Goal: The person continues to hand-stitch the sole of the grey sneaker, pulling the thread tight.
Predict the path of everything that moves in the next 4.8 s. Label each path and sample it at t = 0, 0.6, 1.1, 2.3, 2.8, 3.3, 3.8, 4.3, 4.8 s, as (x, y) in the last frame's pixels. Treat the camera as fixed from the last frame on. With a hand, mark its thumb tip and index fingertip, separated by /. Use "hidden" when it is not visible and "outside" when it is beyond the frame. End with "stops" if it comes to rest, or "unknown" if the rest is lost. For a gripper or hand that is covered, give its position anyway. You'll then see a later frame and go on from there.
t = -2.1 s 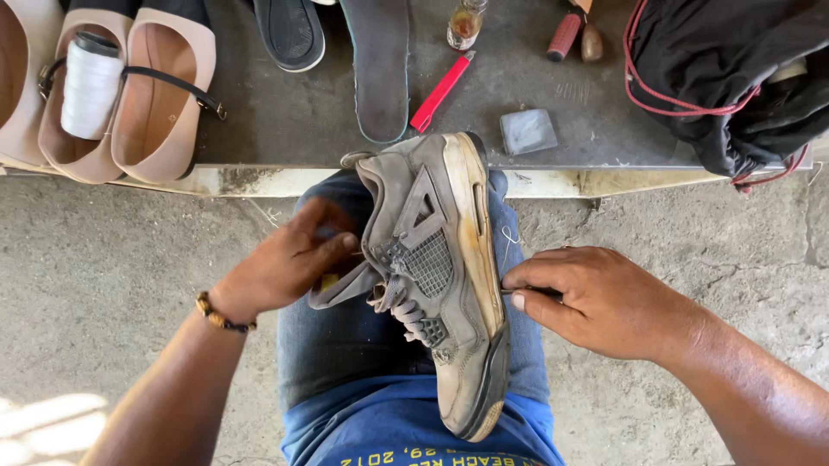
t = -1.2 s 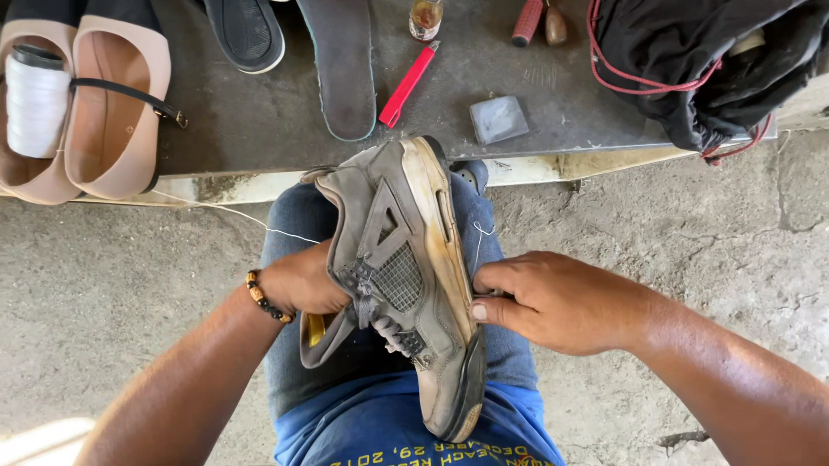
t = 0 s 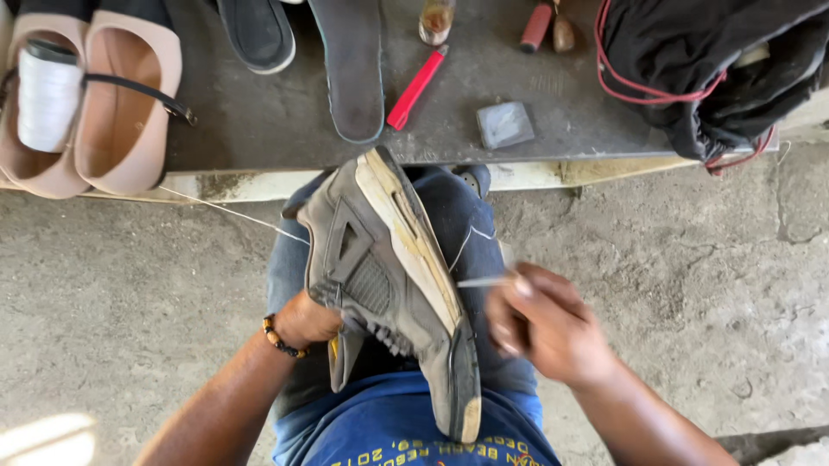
grey sneaker: (392, 278) (377, 280) (385, 280) (386, 277) (384, 279) (399, 278) (378, 264) stops
wooden-handled stitching awl: (503, 282) (473, 288) (504, 290) (580, 287) (474, 293) (570, 284) (501, 324) (499, 323) (487, 318)
white stitching thread: (272, 227) (194, 240) (254, 242) (250, 264) (211, 244) (259, 237) stops
left hand: (375, 310)/(386, 277) (265, 282)/(234, 313) (320, 307)/(336, 308) (317, 310)/(322, 321) (273, 274)/(227, 310) (395, 341)/(405, 305) (361, 331)/(370, 251) (367, 340)/(380, 261) (412, 355)/(423, 326)
right hand: (511, 287)/(512, 337) (463, 317)/(462, 300) (498, 301)/(482, 290) (568, 313)/(561, 344) (436, 328)/(487, 328) (567, 299)/(541, 290) (495, 343)/(472, 311) (495, 343)/(469, 314) (494, 333)/(461, 320)

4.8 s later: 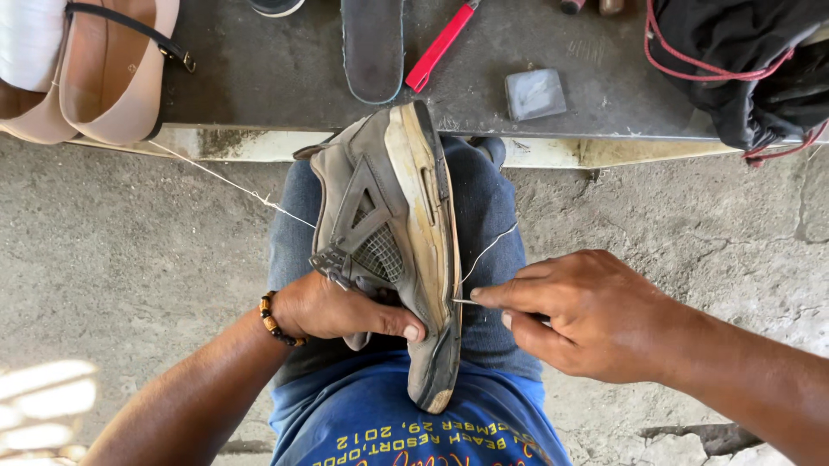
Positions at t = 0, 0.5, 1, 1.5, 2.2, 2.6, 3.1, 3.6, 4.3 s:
grey sneaker: (392, 246) (382, 241) (385, 241) (404, 254) (415, 254) (423, 259) (427, 259) (412, 251) (417, 258)
wooden-handled stitching awl: (505, 308) (469, 302) (460, 297) (513, 292) (526, 287) (526, 287) (531, 290) (523, 288) (504, 299)
white stitching thread: (264, 201) (264, 201) (264, 201) (249, 184) (257, 188) (303, 230) (306, 229) (263, 176) (272, 200)
left hand: (423, 341)/(436, 312) (413, 335)/(421, 310) (423, 333)/(426, 306) (302, 226)/(308, 234) (339, 256)/(329, 260) (295, 241)/(303, 236) (303, 240)/(312, 235) (374, 236)/(390, 217) (379, 295)/(402, 280)
right hand: (511, 325)/(477, 308) (466, 314)/(437, 307) (449, 315)/(441, 310) (500, 309)/(477, 292) (509, 305)/(491, 287) (512, 307)/(494, 291) (512, 307)/(495, 292) (505, 306)/(489, 288) (508, 309)/(499, 299)

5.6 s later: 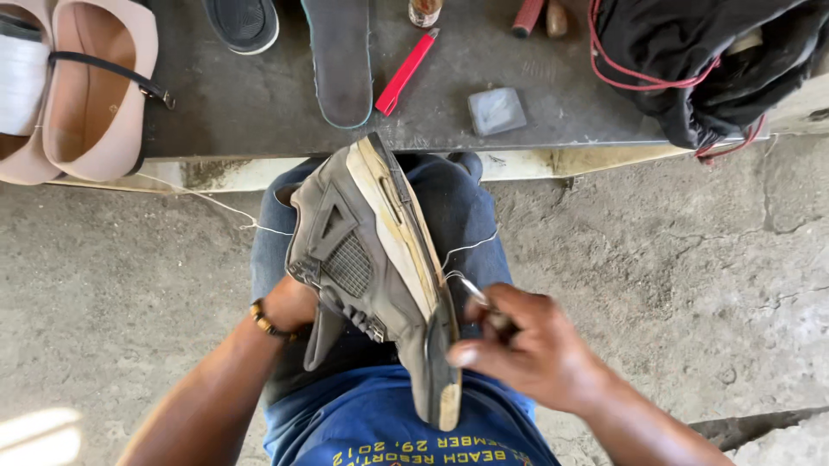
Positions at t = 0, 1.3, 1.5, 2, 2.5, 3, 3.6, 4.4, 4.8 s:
grey sneaker: (378, 269) (373, 268) (373, 268) (374, 271) (373, 270) (372, 264) (361, 252) (352, 237) (356, 245)
wooden-handled stitching awl: (490, 311) (619, 317) (546, 283) (477, 277) (458, 291) (509, 327) (516, 298) (478, 3) (486, 13)
white stitching thread: (254, 224) (276, 279) (246, 247) (242, 241) (177, 238) (410, 219) stops
left hand: (367, 304)/(372, 262) (252, 280)/(238, 304) (185, 307)/(185, 325) (298, 300)/(295, 311) (265, 273)/(236, 297) (380, 326)/(388, 285) (382, 314)/(387, 277) (360, 285)/(336, 244) (376, 303)/(353, 255)
right hand: (454, 362)/(474, 342) (614, 339)/(593, 327) (511, 309)/(493, 257) (448, 321)/(454, 261) (417, 338)/(458, 324) (472, 341)/(456, 314) (483, 314)/(473, 283) (476, 44)/outside (387, 85)/(398, 71)

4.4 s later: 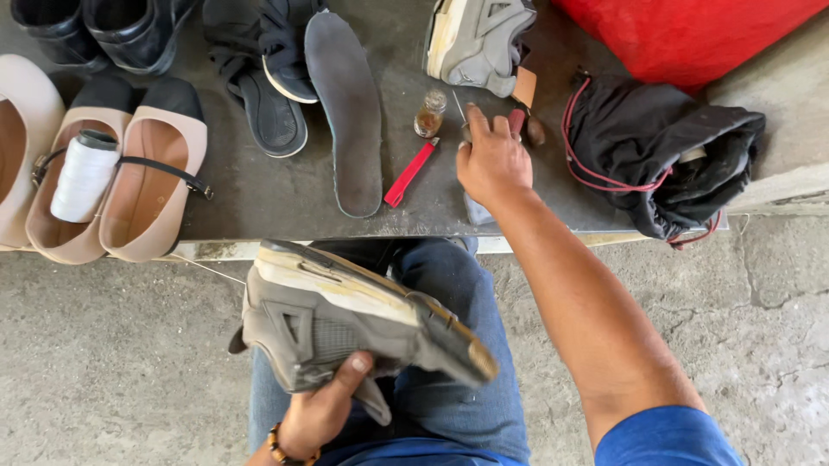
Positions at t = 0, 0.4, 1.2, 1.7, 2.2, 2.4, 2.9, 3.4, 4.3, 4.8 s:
grey sneaker: (356, 317) (360, 325) (350, 328) (342, 331) (346, 328) (339, 321) (345, 313) (342, 312) (343, 317) (340, 320)
red utility knife: (411, 172) (409, 168) (424, 270) (455, 312) (464, 333) (460, 334) (528, 361) (481, 352) (473, 365) (478, 363)
left hand: (362, 364)/(341, 323) (377, 383)/(356, 335) (255, 317)/(216, 252) (311, 369)/(258, 302) (308, 371)/(251, 305) (300, 368)/(249, 289) (259, 293)/(256, 280) (262, 292)/(261, 279) stops
right hand: (466, 151)/(472, 109) (391, 186)/(400, 171) (434, 297)/(431, 254) (473, 345)/(461, 311) (481, 361)/(470, 335) (481, 365)/(462, 329) (486, 372)/(494, 356) (439, 354)/(424, 345) (426, 362)/(421, 357) (431, 362)/(426, 357)

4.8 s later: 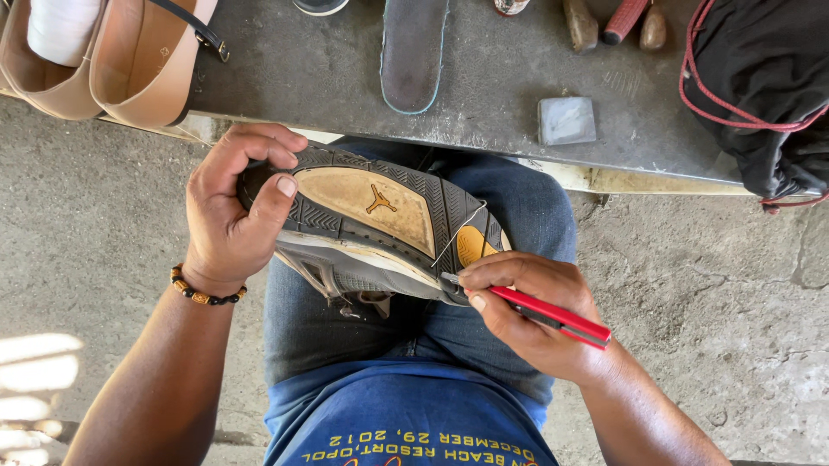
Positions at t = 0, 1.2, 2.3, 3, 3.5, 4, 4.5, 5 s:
red utility knife: (538, 311) (505, 353) (530, 289) (548, 299) (538, 322) (528, 320) (583, 313) (514, 273)
left hand: (288, 179)/(288, 175) (290, 176)/(293, 173) (285, 180)/(285, 172) (287, 162)/(289, 162) (289, 161)/(296, 163) (295, 151)/(290, 174) (304, 152)/(298, 176) (298, 161)/(290, 179)
right hand: (475, 298)/(470, 291) (458, 311)/(451, 304) (468, 281)/(463, 275) (490, 282)/(482, 276) (500, 305)/(497, 275) (489, 292)/(489, 269) (550, 306)/(545, 284) (527, 315)/(532, 258)

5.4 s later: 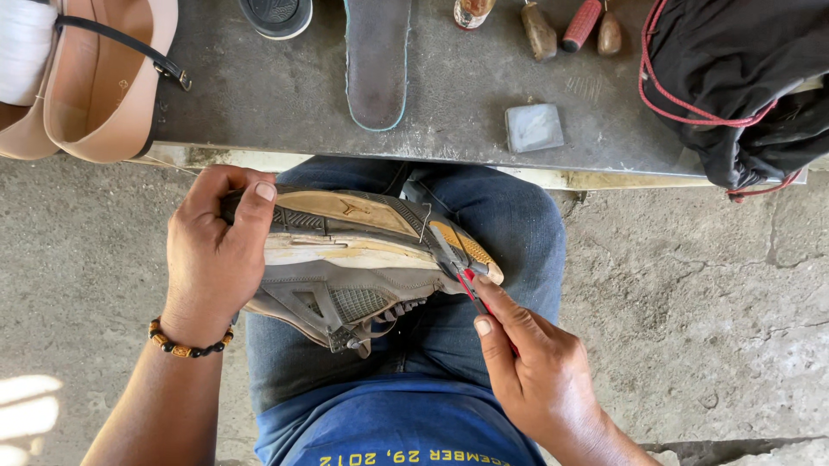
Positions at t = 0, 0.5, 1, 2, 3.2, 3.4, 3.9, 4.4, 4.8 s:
red utility knife: (474, 287) (469, 291) (452, 273) (470, 297) (467, 294) (464, 289) (468, 296) (469, 296) (453, 275)
right hand: (487, 333)/(481, 288) (487, 342)/(481, 298) (471, 327)/(460, 280) (484, 342)/(478, 292) (483, 347)/(479, 297) (484, 350)/(476, 298) (483, 347)/(480, 295) (485, 346)/(479, 295) (477, 329)/(461, 278)

